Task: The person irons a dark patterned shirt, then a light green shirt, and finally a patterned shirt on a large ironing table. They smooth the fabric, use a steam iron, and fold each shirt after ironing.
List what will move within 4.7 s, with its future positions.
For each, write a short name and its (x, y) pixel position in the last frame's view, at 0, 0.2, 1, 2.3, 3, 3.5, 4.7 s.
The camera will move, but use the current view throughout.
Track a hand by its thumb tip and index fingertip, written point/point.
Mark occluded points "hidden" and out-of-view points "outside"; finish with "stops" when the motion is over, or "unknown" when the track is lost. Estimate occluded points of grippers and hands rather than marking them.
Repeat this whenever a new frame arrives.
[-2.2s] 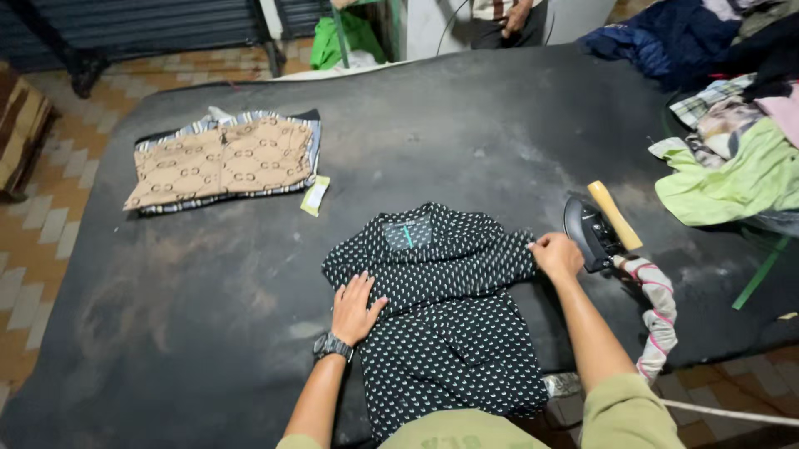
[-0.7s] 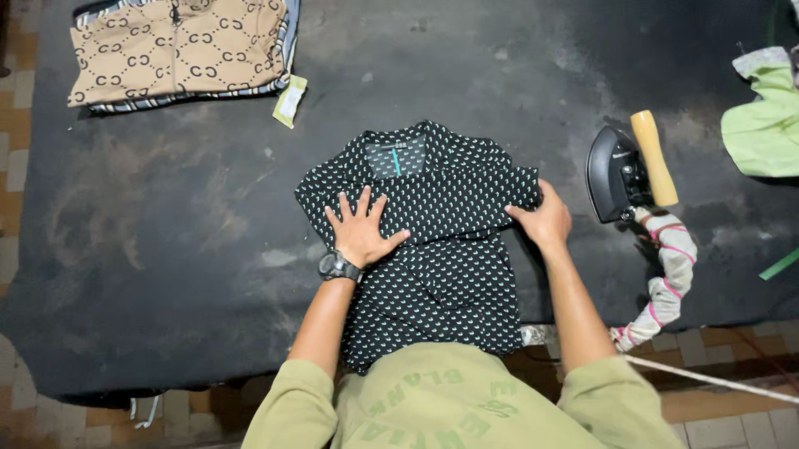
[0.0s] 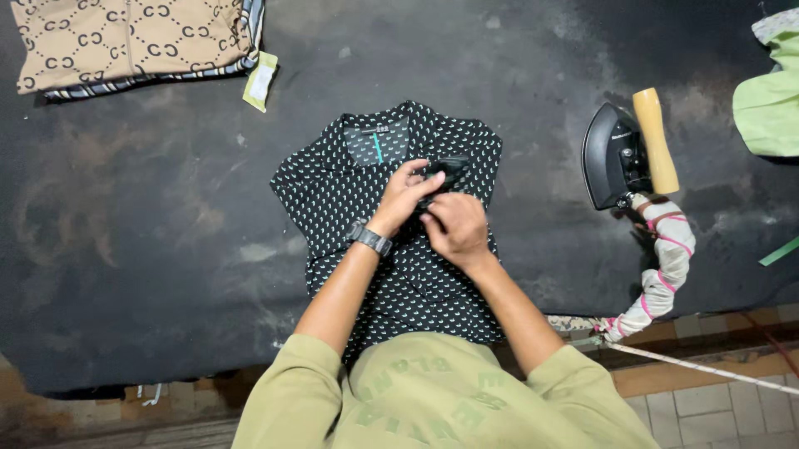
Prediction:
dark patterned shirt: (393, 218) (399, 223) (402, 232) (405, 250) (405, 250) (402, 243) (404, 193)
steam iron with wooden handle: (624, 152) (624, 152) (620, 164) (378, 212) (615, 161) stops
left hand: (436, 181)/(428, 167) (388, 195)/(377, 176) (324, 255)/(303, 244) (315, 247)/(282, 234) (339, 309)/(329, 274) (330, 342)/(349, 315) (309, 175)/(296, 178)
right hand: (432, 213)/(439, 203) (445, 219)/(445, 203) (643, 147)/(646, 163) (366, 197)/(363, 182) (523, 199)/(538, 169) (510, 319)/(494, 310) (480, 149)/(500, 147)

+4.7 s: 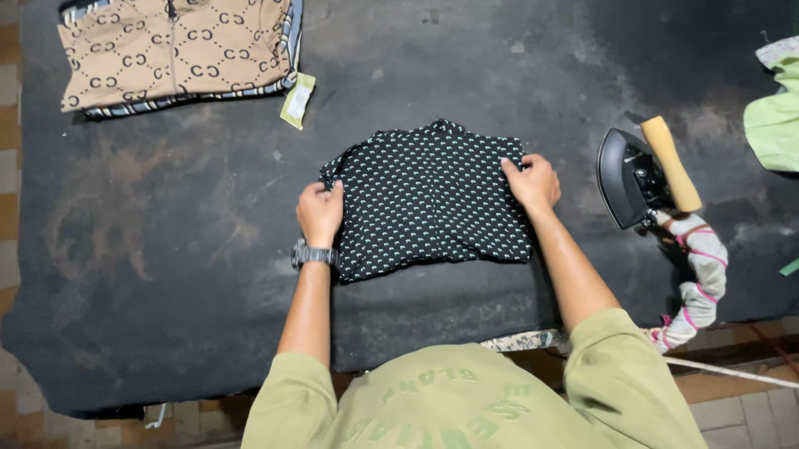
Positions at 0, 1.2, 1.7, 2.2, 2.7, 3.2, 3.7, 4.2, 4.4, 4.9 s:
dark patterned shirt: (431, 202) (427, 202) (427, 205) (430, 202) (414, 215) (412, 180) (421, 202) (430, 202) (427, 199) (438, 187)
steam iron with wooden handle: (643, 175) (643, 175) (643, 175) (598, 166) (369, 173) (404, 240) (508, 152) (546, 181) (590, 152) (624, 146)
left hand: (339, 183)/(324, 187) (342, 239)/(327, 246) (343, 277)/(342, 275) (352, 284)/(340, 265) (349, 282)/(345, 272) (348, 280)/(338, 266) (345, 279)/(330, 262) (345, 280)/(330, 264) (343, 276)/(328, 260) (368, 236)/(347, 224)
right hand: (504, 161)/(522, 159) (523, 224)/(536, 223) (530, 241)/(547, 235) (611, 175)/(631, 168) (380, 184)/(387, 156) (430, 255)/(424, 224) (505, 170)/(521, 140) (563, 208)/(566, 169) (597, 148)/(621, 115) (378, 199)/(382, 202)

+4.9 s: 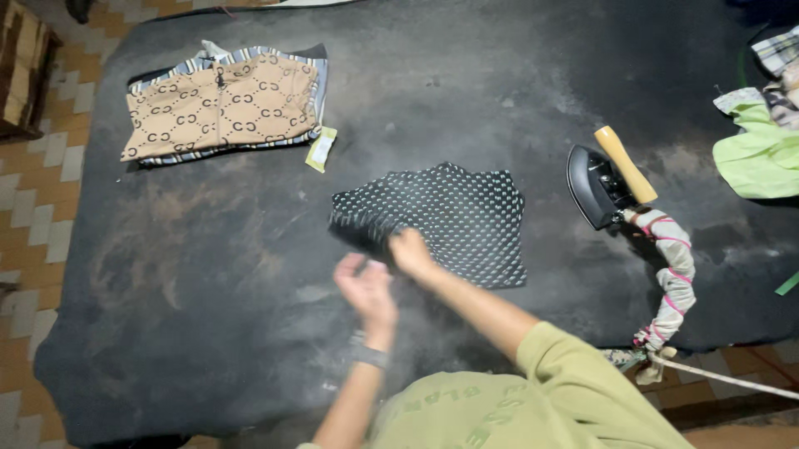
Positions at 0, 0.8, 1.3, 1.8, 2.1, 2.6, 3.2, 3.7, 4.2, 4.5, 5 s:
dark patterned shirt: (443, 224) (434, 240) (431, 245) (431, 245) (422, 252) (430, 242) (418, 258) (424, 238) (433, 244) (433, 242) (438, 237)
steam iron with wooden handle: (605, 182) (605, 182) (599, 183) (475, 186) (401, 199) (505, 197) (361, 232) (466, 264) (580, 197) (588, 194) (588, 194)
left hand: (380, 267)/(361, 257) (397, 304)/(412, 283) (379, 269)/(368, 250) (359, 285)/(349, 285) (371, 323)/(361, 322) (375, 323)/(366, 317) (370, 324)/(364, 320) (365, 317)/(352, 304) (368, 287)/(341, 282) (365, 272)/(346, 284) (361, 261)/(366, 257)
right hand: (389, 236)/(392, 240) (522, 253)/(508, 247) (603, 183)/(641, 162) (479, 184)/(474, 158) (402, 206)/(403, 178) (508, 211)/(516, 183) (375, 246)/(366, 220) (489, 287)/(488, 257) (581, 193)/(602, 182) (502, 239)/(526, 233) (499, 217)/(495, 208)

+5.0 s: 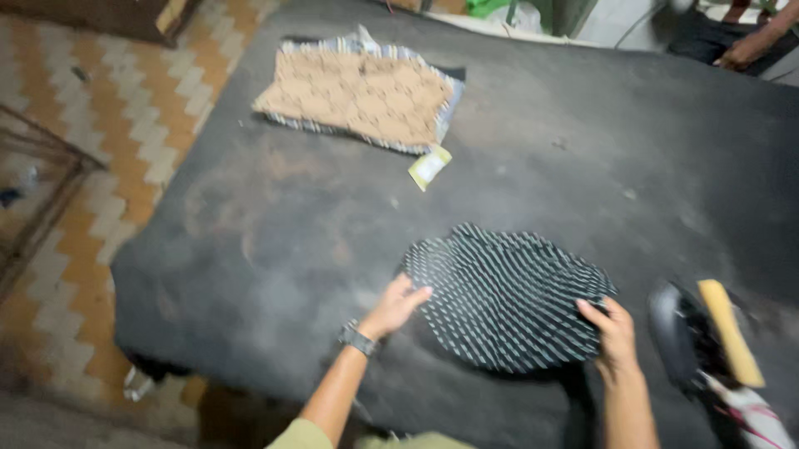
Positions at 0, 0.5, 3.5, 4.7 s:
dark patterned shirt: (509, 299) (420, 123) (361, 87) (361, 87)
left hand: (427, 291)/(431, 289) (333, 86)/(344, 82) unknown
right hand: (581, 307)/(580, 295) (480, 119)/(481, 101) (576, 444)/(579, 429) outside

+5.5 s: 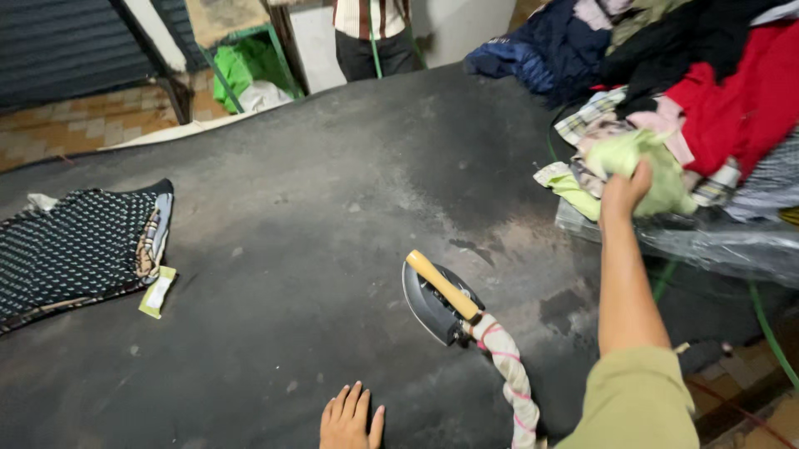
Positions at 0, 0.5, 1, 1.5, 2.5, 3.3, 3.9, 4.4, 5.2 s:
light green shirt: (634, 172) outside outside outside outside outside outside outside outside
left hand: (377, 410)/(363, 392) (158, 429)/(147, 400) (55, 403)/(1, 387) (176, 441)/(145, 413) outside outside outside outside (194, 371)/(195, 356)
right hand: (627, 160)/(636, 144) outside (381, 332)/(385, 318) outside outside outside outside (334, 354)/(343, 336) outside

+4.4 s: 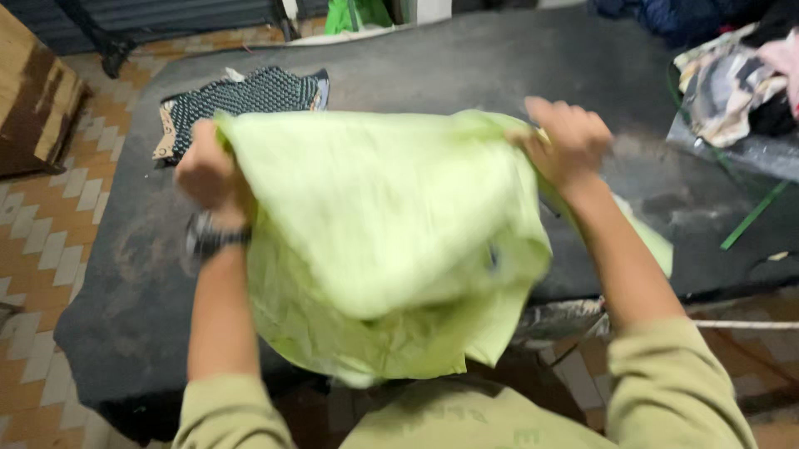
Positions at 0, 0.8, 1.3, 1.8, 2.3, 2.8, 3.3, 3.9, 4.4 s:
light green shirt: (387, 237) (335, 265) (365, 259) (428, 241) (409, 205) (409, 213) (396, 208) (403, 218) (402, 220)
left hand: (242, 147)/(227, 149) (356, 201)/(358, 190) (348, 178)/(351, 170) (248, 217)/(235, 199) (299, 197)/(268, 174) (286, 247)/(279, 257) (295, 231)/(282, 232) (415, 271)/(406, 265) (385, 255)/(380, 264)
right hand: (521, 141)/(535, 123) (397, 331)/(407, 332) (503, 281)/(502, 278) (652, 193)/(656, 185) (516, 185)/(530, 168) (531, 219)/(541, 222) (483, 224)/(477, 216) (435, 271)/(434, 266) (419, 266)/(417, 256)

